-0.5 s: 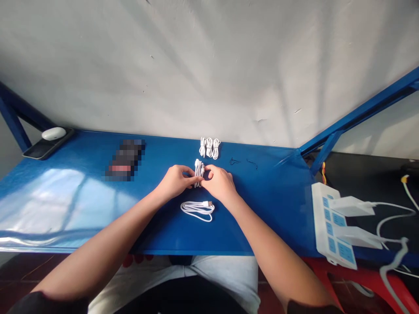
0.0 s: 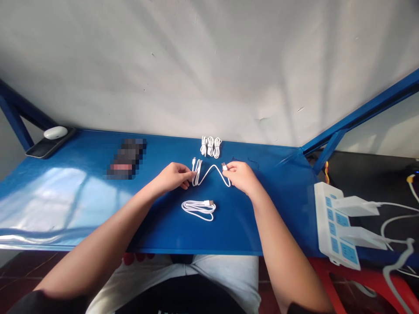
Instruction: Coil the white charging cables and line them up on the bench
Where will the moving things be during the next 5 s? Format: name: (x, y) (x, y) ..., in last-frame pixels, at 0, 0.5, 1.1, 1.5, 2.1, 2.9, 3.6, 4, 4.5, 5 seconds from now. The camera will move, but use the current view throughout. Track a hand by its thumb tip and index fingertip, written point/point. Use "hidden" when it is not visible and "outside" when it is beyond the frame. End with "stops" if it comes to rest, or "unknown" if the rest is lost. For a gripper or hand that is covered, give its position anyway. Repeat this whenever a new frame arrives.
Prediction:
white charging cable: (206, 174) (209, 174) (208, 169) (200, 172) (204, 188) (209, 186) (205, 174) (203, 175) (196, 175) (193, 167)
left hand: (199, 174)/(192, 180) (176, 162)/(174, 162) (92, 152)/(86, 148) (38, 148)/(23, 143) (66, 154)/(59, 150) (165, 182)/(161, 180) (185, 180)/(184, 183) (179, 181)/(183, 170) (180, 170)/(179, 173) (188, 162)/(192, 163)
right hand: (223, 174)/(222, 174) (249, 165)/(250, 162) (311, 179)/(315, 176) (339, 179)/(348, 176) (338, 177)/(351, 175) (255, 190)/(258, 187) (237, 182)/(232, 180) (217, 173)/(212, 167) (195, 186)/(197, 187) (192, 178)/(191, 177)

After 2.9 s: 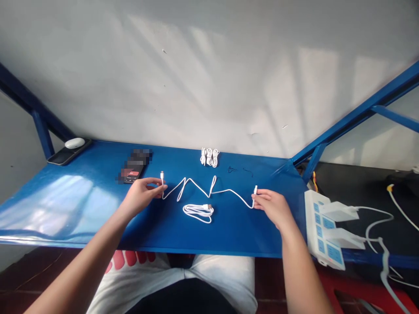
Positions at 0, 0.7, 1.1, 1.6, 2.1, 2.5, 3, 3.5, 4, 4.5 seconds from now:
white charging cable: (208, 192) (204, 181) (203, 181) (196, 181) (194, 174) (192, 171) (191, 172) (186, 176) (191, 179) (192, 181)
left hand: (170, 186)/(166, 185) (187, 186)/(186, 188) (182, 186)/(186, 176) (183, 177)/(182, 179) (190, 169)/(193, 170) (196, 163)/(192, 164) (194, 163)/(193, 164) (186, 164)/(185, 162) (196, 166)/(198, 169) (193, 164)/(197, 168)
right hand: (249, 195)/(252, 193) (234, 188)/(229, 187) (215, 180)/(211, 175) (195, 191)/(197, 192) (194, 183)/(193, 183) (192, 185)/(193, 181) (190, 186)/(190, 191) (202, 186)/(205, 178) (206, 173)/(206, 175) (196, 179)/(196, 174)

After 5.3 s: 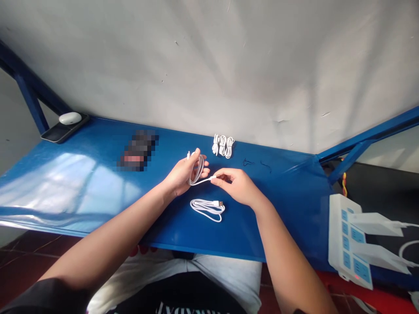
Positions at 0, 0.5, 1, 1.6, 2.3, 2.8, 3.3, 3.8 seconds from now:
white charging cable: (197, 170) (203, 171) (209, 172) (210, 171) (213, 174) (212, 173) (210, 175) (211, 177)
left hand: (201, 148)/(207, 159) (222, 166)/(219, 168) (227, 185)/(220, 158) (224, 190)/(212, 158) (226, 187)/(220, 182) (226, 188)/(218, 188) (227, 180)/(220, 183) (228, 193)/(223, 190)
right hand: (212, 180)/(212, 182) (212, 173)/(210, 166) (212, 172)/(209, 159) (210, 175)/(211, 161) (221, 171)/(213, 163) (216, 171)/(211, 161) (217, 168)/(219, 158) (215, 170)/(213, 162)

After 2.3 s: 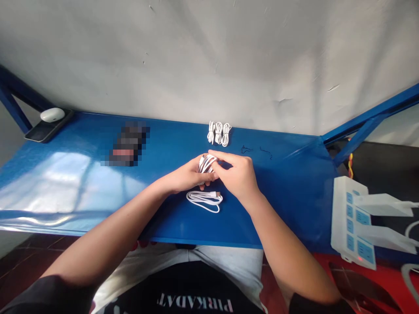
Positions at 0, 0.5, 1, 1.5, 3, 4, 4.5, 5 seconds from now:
black twist tie: (246, 149) (246, 149) (246, 149) (246, 149) (249, 150) (250, 150) (208, 158) (202, 163)
left hand: (221, 178)/(215, 172) (221, 179)/(214, 179) (221, 170)/(215, 174) (223, 184)/(219, 180) (214, 163)/(209, 169) (214, 165)/(211, 169) (217, 167)/(211, 170) (214, 171)/(206, 177)
right hand: (215, 161)/(207, 152) (210, 161)/(205, 151) (210, 158)/(213, 147) (209, 160)/(206, 152) (252, 151)/(250, 151) (249, 147)/(248, 146) (208, 158)/(220, 162) (211, 160)/(209, 168)

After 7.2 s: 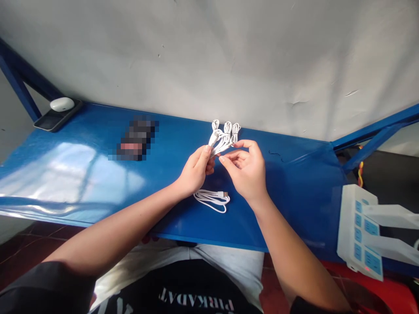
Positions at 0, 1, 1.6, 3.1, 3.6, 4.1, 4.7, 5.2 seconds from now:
white charging cable: (218, 145) (221, 152) (220, 154) (213, 157) (224, 163) (213, 157) (223, 160) (213, 155)
left hand: (213, 144)/(215, 159) (217, 146)/(212, 165) (217, 150)/(214, 169) (219, 157)/(219, 155) (225, 168)/(227, 164) (219, 159)/(218, 156) (222, 164)/(223, 158) (221, 159)/(216, 154)
right hand: (221, 157)/(234, 148) (221, 156)/(218, 158) (222, 154)/(224, 156) (222, 159)/(218, 160) (223, 161)/(224, 168) (221, 158)/(219, 160) (220, 156)/(222, 160) (220, 154)/(218, 158)

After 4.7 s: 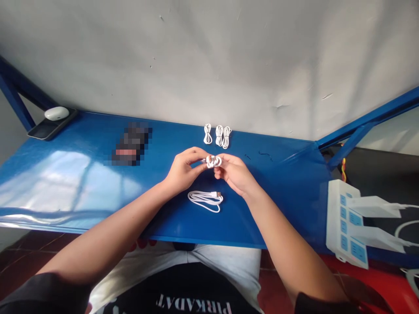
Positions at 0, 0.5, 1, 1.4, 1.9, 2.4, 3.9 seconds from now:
white charging cable: (213, 161) (205, 157) (206, 159) (194, 133) (201, 132) stops
white charging cable: (206, 200) (206, 200) (206, 200) (206, 200) (204, 195) (209, 170) (211, 154)
left hand: (213, 166)/(215, 160) (212, 161)/(208, 156) (212, 162)/(207, 152) (199, 134)/(190, 123) (202, 133)/(198, 137) (207, 175)/(207, 170) (211, 153)/(215, 155)
right hand: (212, 158)/(214, 162) (211, 156)/(210, 160) (212, 156)/(211, 163) (201, 176)/(204, 178) (204, 198)/(205, 193) (216, 179)/(217, 165) (207, 158)/(202, 162)

